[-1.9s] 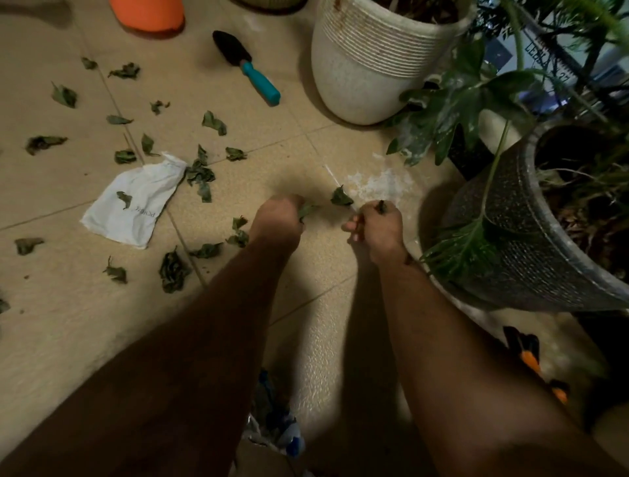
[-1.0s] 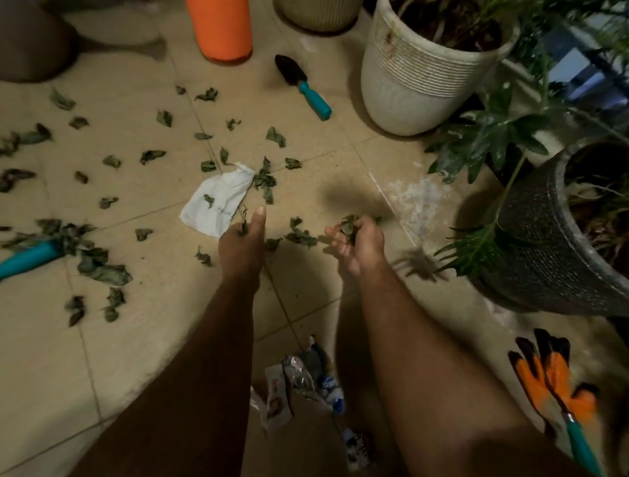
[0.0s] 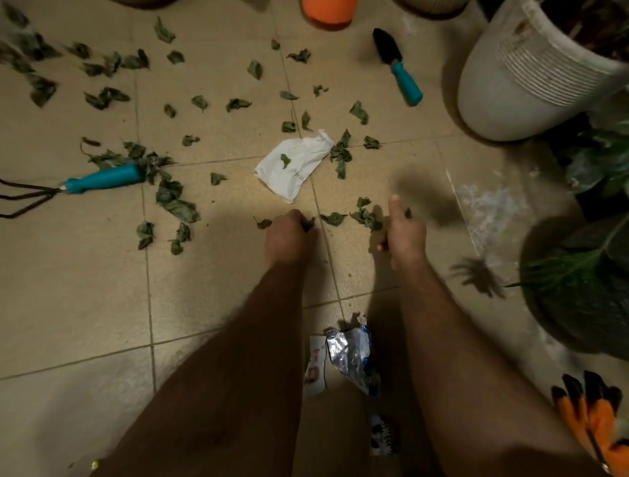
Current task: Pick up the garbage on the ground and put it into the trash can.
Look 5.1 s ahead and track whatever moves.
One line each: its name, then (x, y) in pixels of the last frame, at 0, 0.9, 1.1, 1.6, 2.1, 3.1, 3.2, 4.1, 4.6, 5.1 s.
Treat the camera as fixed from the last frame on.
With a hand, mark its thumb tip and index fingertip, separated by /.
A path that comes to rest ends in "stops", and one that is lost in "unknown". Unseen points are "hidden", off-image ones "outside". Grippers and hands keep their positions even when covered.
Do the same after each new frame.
handful of dried green leaves: (308, 223) (335, 217) (335, 211) (341, 207) (360, 211) (229, 228) (240, 222) (163, 269) (158, 246) (142, 228)
handful of dried green leaves: (385, 236) (384, 229) (391, 228) (386, 215) (404, 223) (309, 244) (307, 245) (223, 216) (206, 231) (187, 225)
left hand: (315, 225)/(306, 222) (340, 225)/(330, 212) (339, 214)/(327, 216) (345, 207)/(342, 201) (358, 218)/(350, 213) (247, 216)/(236, 227) (261, 220)/(240, 213) (171, 263)/(168, 250) (176, 245)/(159, 236) (147, 231)/(128, 213)
right hand: (393, 197)/(385, 217) (363, 235)/(377, 232) (376, 228)/(381, 233) (371, 216)/(376, 219) (396, 217)/(391, 214) (293, 247)/(308, 244) (295, 248)/(308, 252) (208, 220)/(207, 222) (194, 238)/(199, 238) (171, 232)/(175, 227)

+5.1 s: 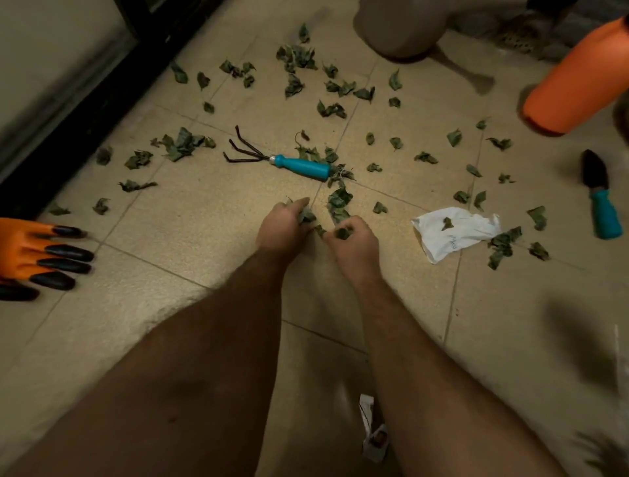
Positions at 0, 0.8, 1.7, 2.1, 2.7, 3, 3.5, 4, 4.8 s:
handful of dried green leaves: (306, 215) (305, 214) (379, 218) (383, 211) (448, 228) (456, 240) (443, 235) (412, 230) outside
handful of dried green leaves: (343, 233) (383, 218) (471, 211) (425, 239) (506, 266) (517, 271) (496, 264) (487, 256) outside
white paper napkin: (452, 230) (452, 230) (452, 230) (426, 238) (431, 251) stops
left hand: (309, 220)/(303, 199) (316, 216)/(323, 209) (396, 220)/(397, 222) (404, 210)/(400, 214) (479, 224)/(454, 231) (480, 231)/(476, 251) (464, 235)/(461, 241) (430, 228)/(428, 238) outside
right hand: (329, 232)/(333, 230) (373, 221)/(375, 207) (461, 215)/(472, 209) (408, 242)/(430, 228) (518, 250)/(505, 261) (508, 265)/(514, 269) (492, 272)/(496, 264) (484, 255)/(492, 255) outside

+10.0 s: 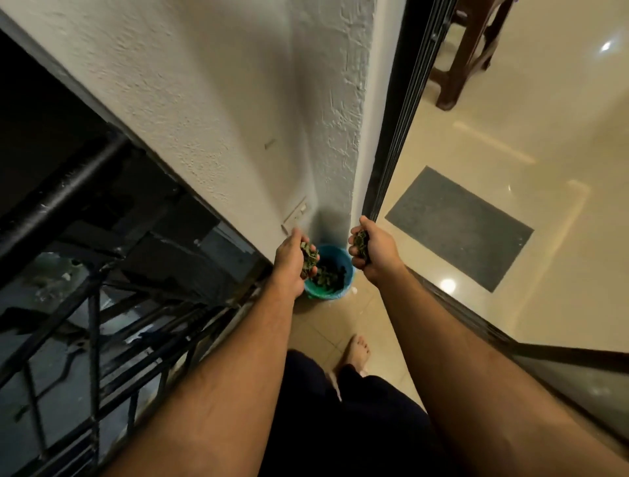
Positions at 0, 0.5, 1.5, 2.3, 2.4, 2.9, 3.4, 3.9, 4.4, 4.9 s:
handful of dried green leaves: (309, 258) (312, 258) (316, 274) hidden hidden hidden hidden hidden hidden hidden
handful of dried green leaves: (361, 245) (352, 256) (334, 278) hidden hidden hidden hidden hidden hidden hidden
left hand: (297, 230)/(308, 244) (313, 231)/(316, 247) (313, 251)/(321, 266) (329, 245)/(330, 257) (339, 238)/(339, 251) (425, 255)/(407, 266) outside outside outside outside
right hand: (361, 220)/(355, 234) (358, 240)/(349, 245) (346, 263)/(338, 269) (372, 270)/(359, 273) (386, 268)/(373, 275) (487, 350)/(467, 349) outside outside outside outside

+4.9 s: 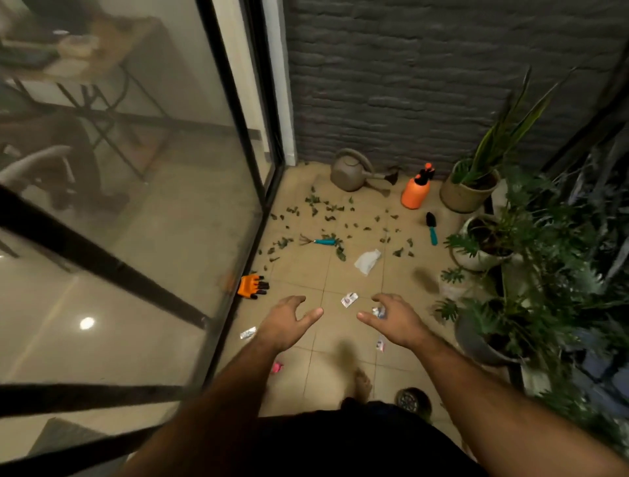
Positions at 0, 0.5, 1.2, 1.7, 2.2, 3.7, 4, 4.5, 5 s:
small bunch of dried green leaves: hidden hidden hidden hidden (384, 236) (388, 237) (390, 241) (384, 233) (379, 225)
small bunch of dried green leaves: hidden hidden hidden (417, 222) (410, 252) (408, 251) (409, 250) (399, 248) (412, 240)
left hand: (320, 308)/(302, 297) (378, 230)/(361, 225) (408, 196)/(390, 198) (391, 219)/(382, 217) (387, 242)/(387, 233) (389, 237)/(390, 235) (390, 243)/(391, 240) (385, 230)/(389, 231) (381, 224)/(380, 226)
right hand: (359, 315)/(372, 301) (397, 244)/(407, 241) (418, 208)/(421, 210) (401, 227)/(405, 230) (412, 246)/(415, 250) (408, 246)/(408, 246) (401, 249)/(402, 250) (396, 250)/(398, 250) (414, 236)/(413, 238)

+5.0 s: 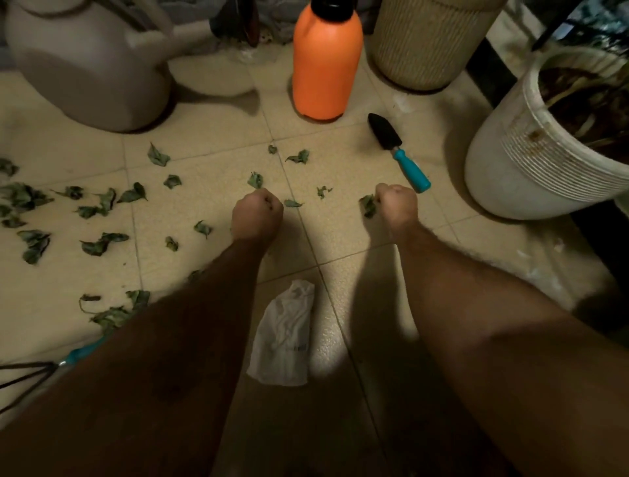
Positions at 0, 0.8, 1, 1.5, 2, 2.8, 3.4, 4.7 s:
small bunch of dried green leaves: (267, 200) (287, 201) (291, 201) (298, 203) (276, 177) (255, 176) (239, 176) (186, 226)
small bunch of dried green leaves: (371, 204) (375, 211) (389, 198) (339, 184) (329, 190) (305, 162) (297, 155) (242, 216)
left hand: (272, 197)/(274, 203) (289, 199)/(282, 185) (297, 201)/(289, 198) (301, 206)/(296, 198) (277, 181)/(282, 175) (242, 176)/(227, 166) (245, 171)/(242, 174) (182, 204)/(182, 215)
right hand: (377, 191)/(377, 198) (359, 209)/(377, 209) (380, 190)/(383, 192) (326, 182)/(336, 191) (324, 190)/(330, 192) (300, 162)/(307, 158) (285, 158)/(298, 156) (231, 233)/(233, 216)

